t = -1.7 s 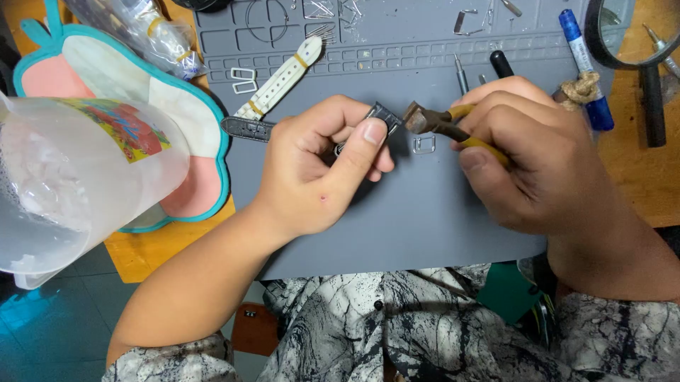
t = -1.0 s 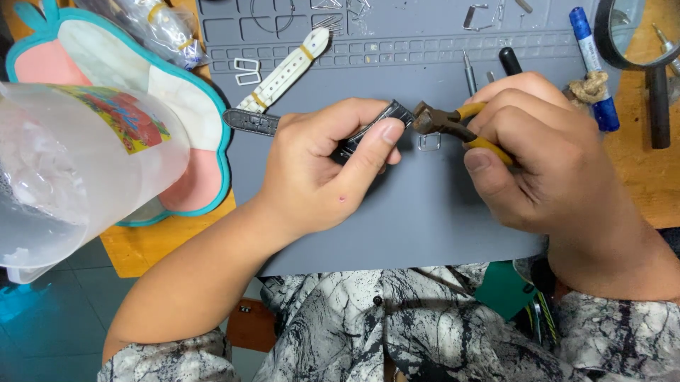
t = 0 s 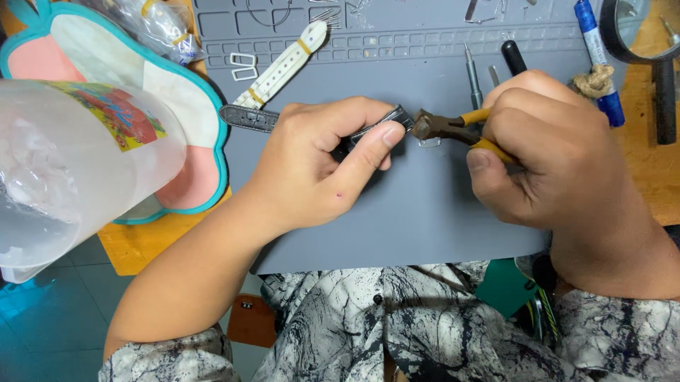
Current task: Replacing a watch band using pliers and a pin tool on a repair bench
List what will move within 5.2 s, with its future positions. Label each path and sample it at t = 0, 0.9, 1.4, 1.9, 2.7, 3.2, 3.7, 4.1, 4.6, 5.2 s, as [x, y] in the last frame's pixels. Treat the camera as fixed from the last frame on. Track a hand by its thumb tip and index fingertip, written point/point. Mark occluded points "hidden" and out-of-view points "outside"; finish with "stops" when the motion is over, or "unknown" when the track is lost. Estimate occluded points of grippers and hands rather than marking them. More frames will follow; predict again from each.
short black leather watch strap: [378, 124] [381, 122] [385, 133] [383, 128] [380, 126] [389, 124] [396, 133] [391, 123] [387, 117] [383, 122]
left hand: [394, 128]/[391, 147] [396, 128]/[386, 150] [401, 142]/[398, 147] [396, 138]/[389, 143] [396, 133]/[391, 142] [396, 130]/[379, 165] [392, 121]/[395, 155] [398, 133]/[395, 145] [393, 126]/[388, 141] [392, 132]/[386, 138]
right hand: [476, 145]/[509, 157] [451, 147]/[459, 82] [424, 150]/[456, 132] [444, 125]/[461, 126] [439, 113]/[463, 119] [431, 107]/[466, 126] [437, 99]/[478, 124] [432, 130]/[452, 128] [427, 143]/[481, 137] [428, 147]/[483, 141]

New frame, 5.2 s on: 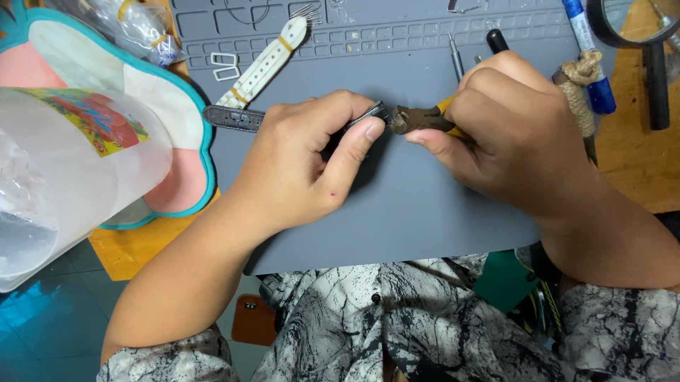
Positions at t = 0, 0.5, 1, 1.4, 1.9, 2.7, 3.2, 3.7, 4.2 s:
yellow-handled end-cutting pliers: [430, 119] [434, 123] [437, 119] [442, 112] [449, 108] [457, 102] [468, 91] [474, 58] [464, 64]
short black leather watch strap: [365, 115] [368, 121] [363, 119] [375, 116] [371, 117] [366, 126] [365, 135] [356, 163] [358, 167]
small strap-end scrap: hidden hidden hidden hidden hidden hidden hidden [409, 47] [399, 72]
left hand: [374, 125]/[369, 132] [379, 131]/[371, 139] [381, 124]/[363, 151] [379, 126]/[384, 148] [385, 124]/[381, 154] [391, 131]/[376, 161] [393, 142]/[376, 167] [342, 161]/[347, 181] [362, 195]/[354, 187]
right hand: [414, 140]/[470, 132] [405, 125]/[446, 111] [418, 84]/[465, 110] [430, 66]/[473, 97] [442, 59]/[489, 89] [453, 46]/[489, 83] [463, 35]/[496, 79] [445, 57]/[510, 56] [448, 93]/[508, 94]

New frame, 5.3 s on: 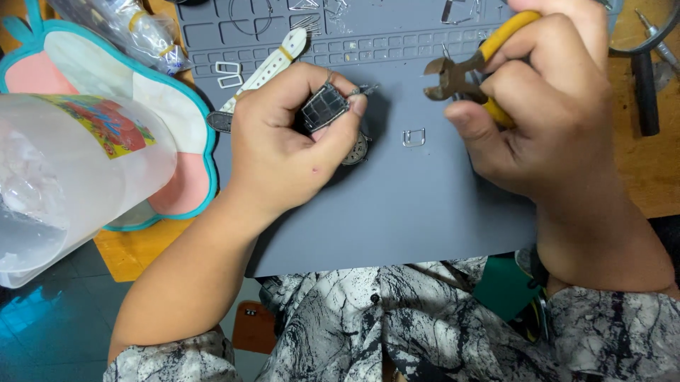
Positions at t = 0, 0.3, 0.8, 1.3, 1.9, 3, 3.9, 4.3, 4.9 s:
yellow-handled end-cutting pliers: [472, 76] [482, 67] [469, 129] [455, 144] [446, 113] [419, 154] [411, 169] stops
short black leather watch strap: [323, 108] [281, 52] [381, 162] [380, 160] [370, 147] [354, 175] [350, 188] stops
left hand: [356, 104]/[349, 105] [319, 31]/outside [393, 161]/[394, 156] [384, 159]/[385, 153] [397, 164]/[400, 145] [368, 183]/[357, 191] [357, 199]/[324, 197] stops
right hand: [463, 116]/[499, 104] [468, 108]/[507, 105] [445, 167]/[479, 147] [455, 173]/[467, 145] [447, 139]/[469, 132] [419, 167]/[469, 165] [409, 183]/[464, 177] [407, 185]/[464, 178] [405, 186]/[464, 177]

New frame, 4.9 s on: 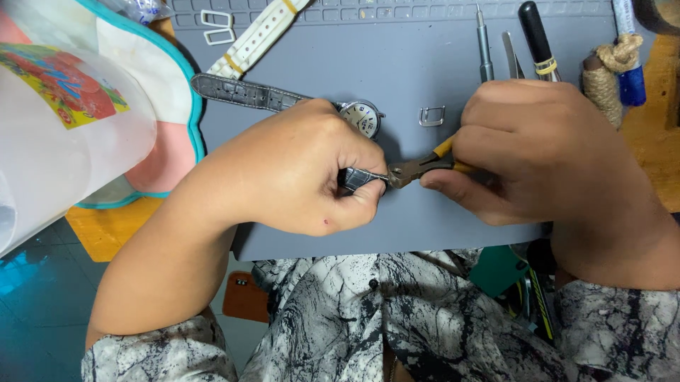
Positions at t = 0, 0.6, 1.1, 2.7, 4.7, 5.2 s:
yellow-handled end-cutting pliers: [432, 161] [453, 165] [524, 52] [421, 52] stops
short black leather watch strap: [360, 178] [368, 182] [378, 150] [370, 111] [404, 77] [376, 83]
left hand: [368, 190]/[331, 186] [390, 193]/[384, 205] [398, 164]/[407, 161] [404, 144]/[381, 121] [404, 96]/[418, 71] [383, 100]/[403, 68]
right hand: [424, 178]/[492, 170] [451, 193]/[507, 175] [525, 73]/[555, 84] [443, 106]/[454, 60] unknown

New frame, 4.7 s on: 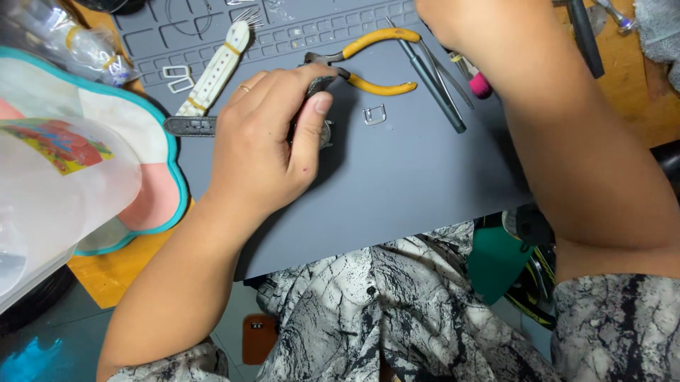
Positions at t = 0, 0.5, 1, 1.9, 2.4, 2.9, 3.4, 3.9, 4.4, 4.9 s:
short black leather watch strap: [319, 85] [290, 90] [286, 95] [328, 118] [332, 125] [332, 125] [330, 122] [327, 114] [319, 124] [323, 127]
left hand: [320, 98]/[331, 79] [295, 102]/[309, 76] [279, 105]/[308, 97] [319, 124]/[345, 108] [317, 125]/[350, 106] [312, 127]/[345, 107] [320, 123]/[340, 100] [325, 114]/[332, 107] [307, 127]/[327, 113] [310, 128]/[332, 116]

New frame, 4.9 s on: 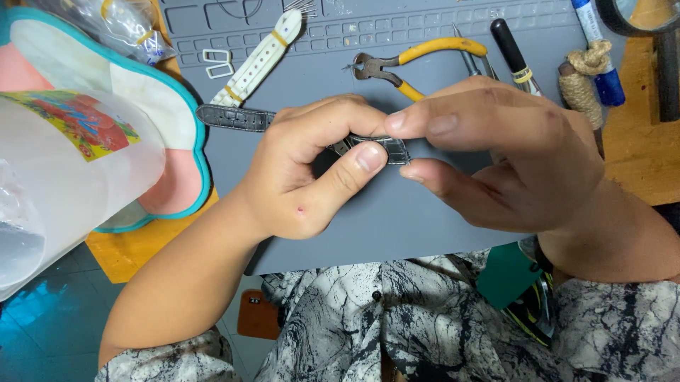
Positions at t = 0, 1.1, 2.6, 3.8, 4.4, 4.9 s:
short black leather watch strap: [387, 149] [394, 133] [454, 108] [447, 152] [450, 145] [451, 137]
white-dial watch with black strap: [242, 119] [242, 119] [378, 127] [292, 48] [290, 49] [381, 129]
left hand: [376, 151]/[397, 136] [388, 146]/[399, 126] [399, 149]/[395, 86] [403, 170]/[425, 134] [403, 156]/[425, 124] [404, 164]/[423, 119]
right hand: [415, 172]/[415, 129] [419, 161]/[443, 83] [459, 106]/[449, 99] [440, 166]/[433, 156] [434, 163]/[423, 147] [428, 153]/[431, 142]

